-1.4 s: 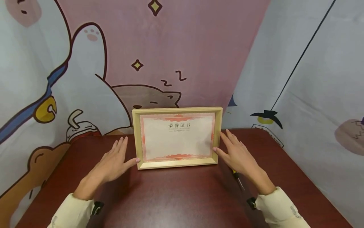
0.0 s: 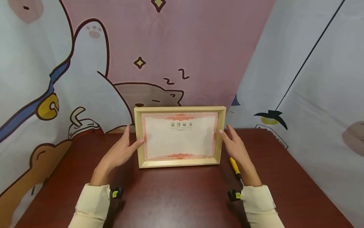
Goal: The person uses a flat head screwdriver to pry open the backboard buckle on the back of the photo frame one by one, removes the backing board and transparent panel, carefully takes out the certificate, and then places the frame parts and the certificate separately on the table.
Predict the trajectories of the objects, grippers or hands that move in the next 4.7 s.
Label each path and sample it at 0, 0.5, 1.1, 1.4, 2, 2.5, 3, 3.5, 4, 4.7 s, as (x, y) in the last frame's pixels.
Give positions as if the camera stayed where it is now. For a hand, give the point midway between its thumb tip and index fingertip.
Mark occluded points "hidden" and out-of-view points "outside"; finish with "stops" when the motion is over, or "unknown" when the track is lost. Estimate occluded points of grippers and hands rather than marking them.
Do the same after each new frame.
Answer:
wooden photo frame with certificate: (180, 136) (180, 136) (180, 136) (180, 136) (180, 136) (180, 136) (181, 137) (182, 137) (183, 140) (184, 143)
left hand: (138, 131) (142, 131) (146, 132) (145, 133) (146, 134) (146, 135) (146, 136) (148, 135) (148, 134) (147, 130)
right hand: (229, 127) (225, 128) (223, 129) (223, 131) (223, 132) (223, 133) (224, 133) (226, 133) (227, 131) (230, 129)

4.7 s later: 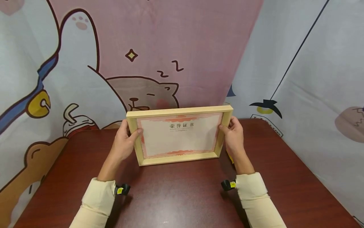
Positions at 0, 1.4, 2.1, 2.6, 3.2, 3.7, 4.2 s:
left hand: (142, 125) (138, 120) (137, 119) (137, 119) (140, 120) (143, 123) (143, 124)
right hand: (225, 121) (231, 116) (236, 113) (236, 113) (238, 116) (239, 118) (238, 119)

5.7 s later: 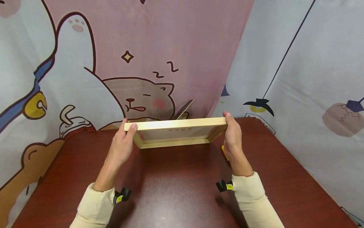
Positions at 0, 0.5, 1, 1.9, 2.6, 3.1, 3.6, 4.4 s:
left hand: (133, 120) (133, 121) (135, 121) (135, 124) (136, 128) (137, 129) (139, 132) (139, 142)
right hand: (230, 113) (229, 116) (228, 117) (221, 121) (219, 127) (219, 130) (218, 133) (218, 138)

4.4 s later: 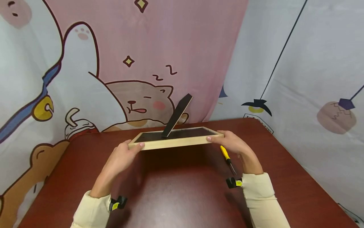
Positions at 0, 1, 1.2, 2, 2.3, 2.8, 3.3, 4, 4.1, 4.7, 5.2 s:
left hand: (140, 141) (147, 153) (147, 153) (147, 155) (147, 156) (146, 157) (147, 163) (147, 165) (148, 165) (147, 165) (148, 154)
right hand: (215, 137) (214, 142) (214, 143) (212, 144) (212, 145) (211, 146) (209, 149) (209, 152) (209, 153) (209, 154) (208, 150)

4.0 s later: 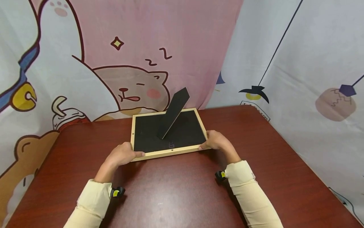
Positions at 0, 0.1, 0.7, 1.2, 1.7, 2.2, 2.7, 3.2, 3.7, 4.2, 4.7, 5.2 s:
left hand: (142, 157) (143, 157) (142, 157) (143, 145) (144, 145) (144, 145) (144, 145) (143, 142) (142, 140) (141, 139) unknown
right hand: (206, 142) (206, 143) (205, 144) (205, 140) (201, 136) (200, 136) unknown

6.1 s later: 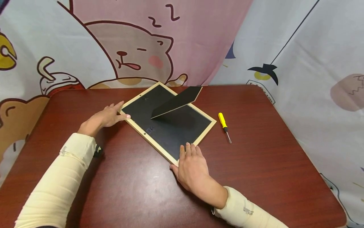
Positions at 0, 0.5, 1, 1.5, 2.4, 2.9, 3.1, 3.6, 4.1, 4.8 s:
wooden photo frame with certificate: (167, 119) (162, 120) (163, 125) (163, 125) (164, 126) (165, 126) (165, 125) (165, 124) (163, 122) (164, 119)
left hand: (130, 108) (125, 105) (127, 102) (128, 104) (143, 124) (145, 124) (145, 122) (146, 117) (145, 113) unknown
right hand: (181, 156) (167, 162) unknown

